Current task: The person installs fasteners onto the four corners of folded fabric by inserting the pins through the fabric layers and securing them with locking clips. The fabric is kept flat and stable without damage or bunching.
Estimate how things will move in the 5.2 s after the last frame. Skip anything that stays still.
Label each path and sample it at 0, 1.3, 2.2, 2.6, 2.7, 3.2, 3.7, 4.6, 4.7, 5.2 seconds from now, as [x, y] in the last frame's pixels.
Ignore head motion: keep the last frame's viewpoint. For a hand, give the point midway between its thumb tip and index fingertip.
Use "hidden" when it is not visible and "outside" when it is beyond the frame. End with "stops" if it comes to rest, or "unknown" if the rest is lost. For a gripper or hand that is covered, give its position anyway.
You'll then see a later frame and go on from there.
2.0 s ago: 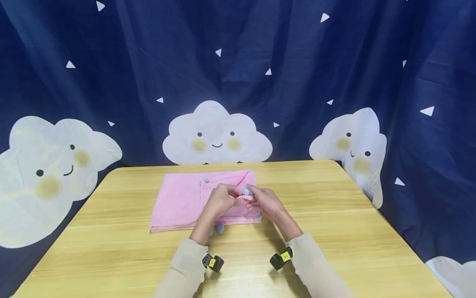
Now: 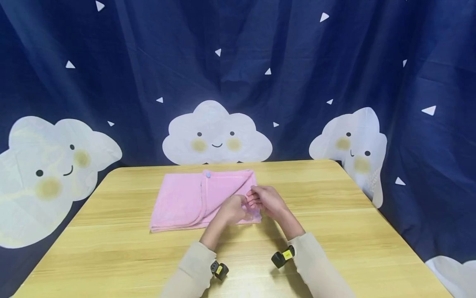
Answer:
left hand: [249, 214] [237, 200] [241, 196] stops
right hand: [247, 193] [249, 200] [248, 197] [265, 187] [269, 189] [267, 203] [263, 213] [251, 201] [248, 201] [246, 203]

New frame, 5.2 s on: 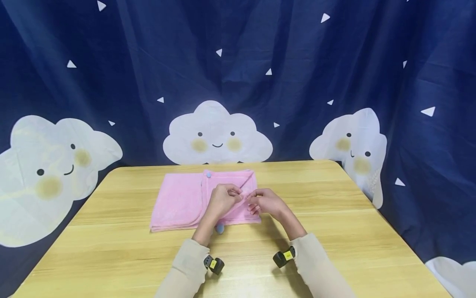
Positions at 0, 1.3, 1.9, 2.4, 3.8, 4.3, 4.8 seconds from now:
light blue locking clip: [221, 228] [221, 228] [221, 228] [221, 228] [220, 230] [221, 231] [225, 220]
left hand: [241, 197] [241, 198] [241, 199] [242, 199] [222, 228] [222, 230] [221, 225]

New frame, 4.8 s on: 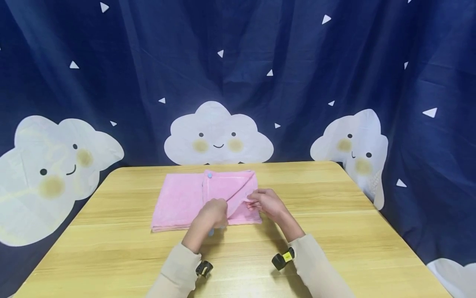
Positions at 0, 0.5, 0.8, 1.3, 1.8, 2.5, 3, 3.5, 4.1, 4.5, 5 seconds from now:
light blue locking clip: [226, 220] [229, 209] [234, 200] [240, 187] [244, 188] [246, 190] [247, 194] [248, 197] [246, 192] [244, 192] [224, 175]
left hand: [222, 225] [230, 213] [236, 202] [240, 186] [242, 186] [243, 188] [242, 192] [244, 195] [242, 202] [240, 196] [220, 179]

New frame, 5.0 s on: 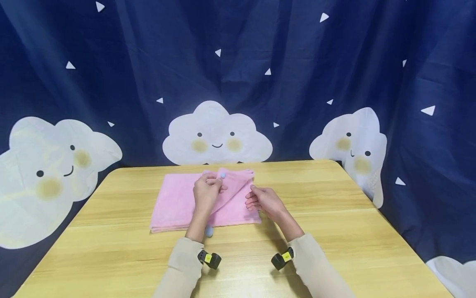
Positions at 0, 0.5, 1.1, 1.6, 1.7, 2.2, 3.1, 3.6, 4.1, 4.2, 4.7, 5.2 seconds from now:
light blue locking clip: [222, 175] [211, 169] [212, 173] [212, 176] stops
left hand: [218, 179] [213, 180] [212, 181] [225, 184] [230, 189] [243, 220] [239, 215] [236, 207] [238, 202] [239, 201] [240, 202] [236, 197]
right hand: [246, 193] [247, 194] [248, 193] [249, 192] [249, 192] [249, 192] [247, 194] [247, 206] [247, 199] [247, 198] [247, 198] [260, 189]

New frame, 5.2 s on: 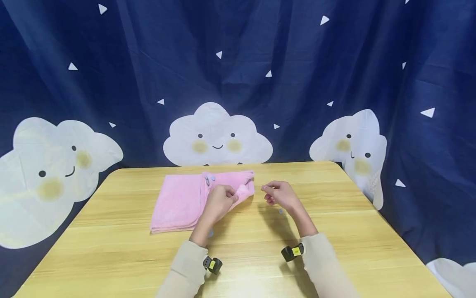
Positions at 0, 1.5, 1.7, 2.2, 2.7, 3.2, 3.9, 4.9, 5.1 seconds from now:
right hand: [261, 190] [250, 201] [247, 202] [246, 202] [245, 202] [245, 196] [245, 199] stops

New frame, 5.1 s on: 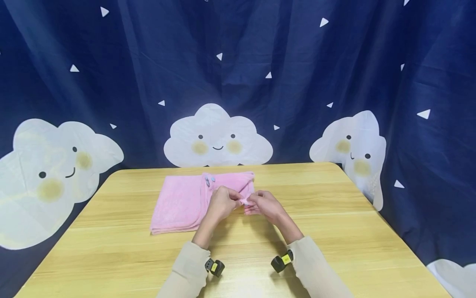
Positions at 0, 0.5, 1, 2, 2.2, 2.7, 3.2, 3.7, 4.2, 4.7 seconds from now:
light blue locking clip: [212, 234] [212, 234] [210, 234] [219, 207] [221, 203] [232, 193] [239, 188] [242, 191] stops
left hand: [241, 203] [236, 203] [210, 230] [219, 214] [223, 209] [234, 195] [239, 190] [239, 191] stops

